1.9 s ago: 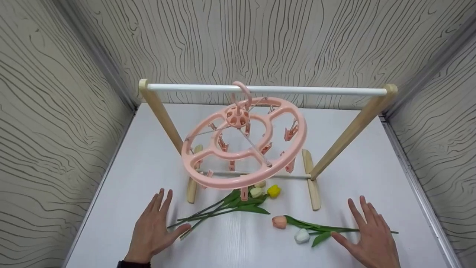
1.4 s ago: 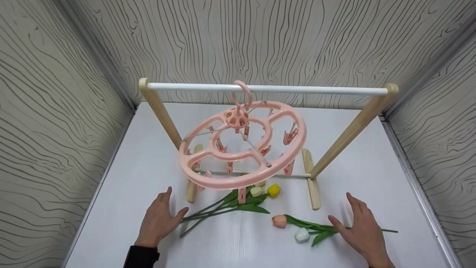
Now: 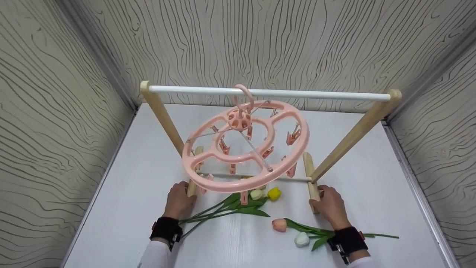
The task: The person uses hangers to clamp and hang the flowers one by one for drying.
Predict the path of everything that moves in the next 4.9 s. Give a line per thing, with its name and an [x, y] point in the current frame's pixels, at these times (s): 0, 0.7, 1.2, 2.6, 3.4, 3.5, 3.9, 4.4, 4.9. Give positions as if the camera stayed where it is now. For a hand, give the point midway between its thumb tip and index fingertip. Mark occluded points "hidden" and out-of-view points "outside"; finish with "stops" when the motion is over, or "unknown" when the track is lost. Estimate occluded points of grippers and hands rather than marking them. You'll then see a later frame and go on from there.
wooden rack with white rail: [271, 92] [281, 93] [289, 95] [296, 94] stops
pink tulip: [312, 230] [312, 230] [312, 230] [312, 230] [312, 229] [312, 229] [312, 227] [307, 223] [295, 222]
left hand: [198, 198] [204, 198] [207, 200] [217, 202] [238, 223] [240, 224] [243, 226] [257, 226] [277, 227]
right hand: [320, 201] [326, 201] [330, 202] [337, 222] [328, 239] [329, 240] [332, 237] [327, 232] [314, 231]

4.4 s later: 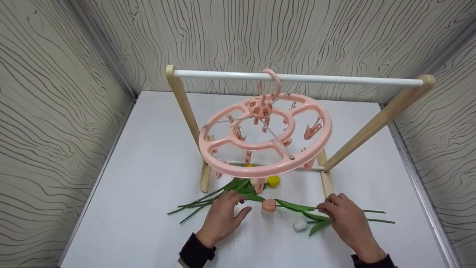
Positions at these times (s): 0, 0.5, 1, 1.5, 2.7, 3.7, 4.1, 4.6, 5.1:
pink tulip: [305, 208] [293, 207] [285, 208] [283, 208] [279, 208] [284, 206] [283, 204] stops
left hand: [256, 210] [276, 211] [287, 215] [290, 217] [285, 217] [289, 216] [288, 215] stops
right hand: [325, 217] [312, 215] [302, 214] [296, 216] [302, 200] [304, 196] [325, 161] [311, 156] [308, 162]

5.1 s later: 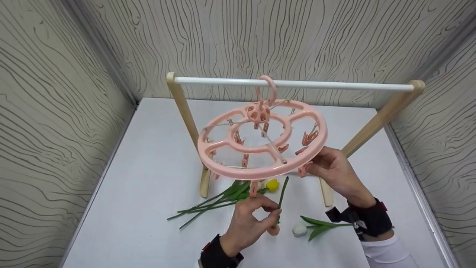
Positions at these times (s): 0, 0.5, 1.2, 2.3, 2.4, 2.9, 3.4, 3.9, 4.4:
pink tulip: [280, 205] [278, 202] [279, 192] [282, 187] [282, 186] [286, 185] [283, 184] [289, 180] [289, 180]
left hand: [285, 216] [285, 211] [285, 201] [287, 197] [288, 197] [289, 196] [287, 197] [279, 208] [268, 213]
right hand: [306, 166] [298, 174] [296, 175] [293, 179] [293, 179] [298, 181] [314, 188] [336, 204] [347, 224]

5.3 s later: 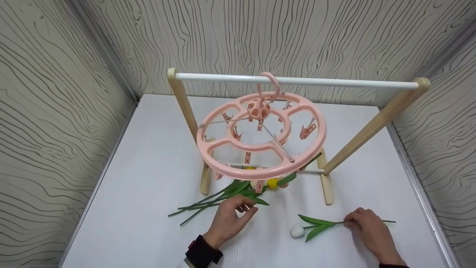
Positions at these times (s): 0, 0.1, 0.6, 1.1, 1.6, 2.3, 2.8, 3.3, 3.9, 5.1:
white tulip: [332, 224] [330, 222] [316, 219] [299, 220] [284, 225] [281, 224] [275, 216] [274, 218] [282, 218] [277, 223]
left hand: [262, 214] [262, 214] [266, 214] [281, 214] [288, 217] [289, 222] [283, 218] [283, 218] [287, 212] [286, 222]
right hand: [351, 231] [350, 229] [338, 224] [318, 221] [305, 219] [296, 217] [305, 208] [311, 187] [304, 193] [286, 184]

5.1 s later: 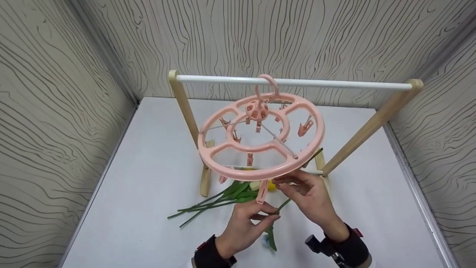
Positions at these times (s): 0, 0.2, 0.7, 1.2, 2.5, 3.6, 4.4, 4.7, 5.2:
white tulip: [274, 215] [273, 215] [273, 214] [266, 214] [250, 217] [257, 205] [269, 201] [274, 201] [230, 173]
left hand: [285, 222] [284, 221] [283, 221] [276, 222] [261, 215] [265, 196] [271, 194] [274, 197] [266, 206]
right hand: [285, 185] [275, 184] [265, 182] [262, 186] [260, 184] [271, 192] [274, 191] [280, 190] [286, 186]

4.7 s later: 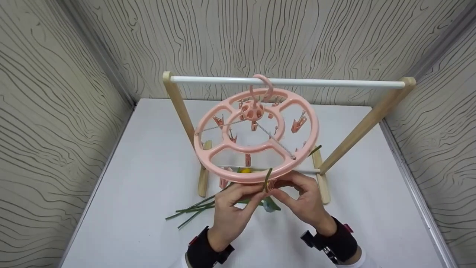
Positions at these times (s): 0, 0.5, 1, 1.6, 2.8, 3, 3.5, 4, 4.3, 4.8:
white tulip: [266, 199] [222, 172] stops
cream tulip: [209, 206] [209, 206] [209, 206] [209, 206] [230, 199] [230, 199] [231, 201] [235, 204] [243, 210] [260, 218]
left hand: [270, 196] [263, 205] [242, 204] [225, 205] [219, 211] [218, 212] [216, 216] [224, 223] [233, 229] [248, 235]
right hand: [277, 189] [283, 185] [279, 184] [278, 197] [279, 218] [280, 219] [280, 220] [280, 221] [279, 225] [264, 237]

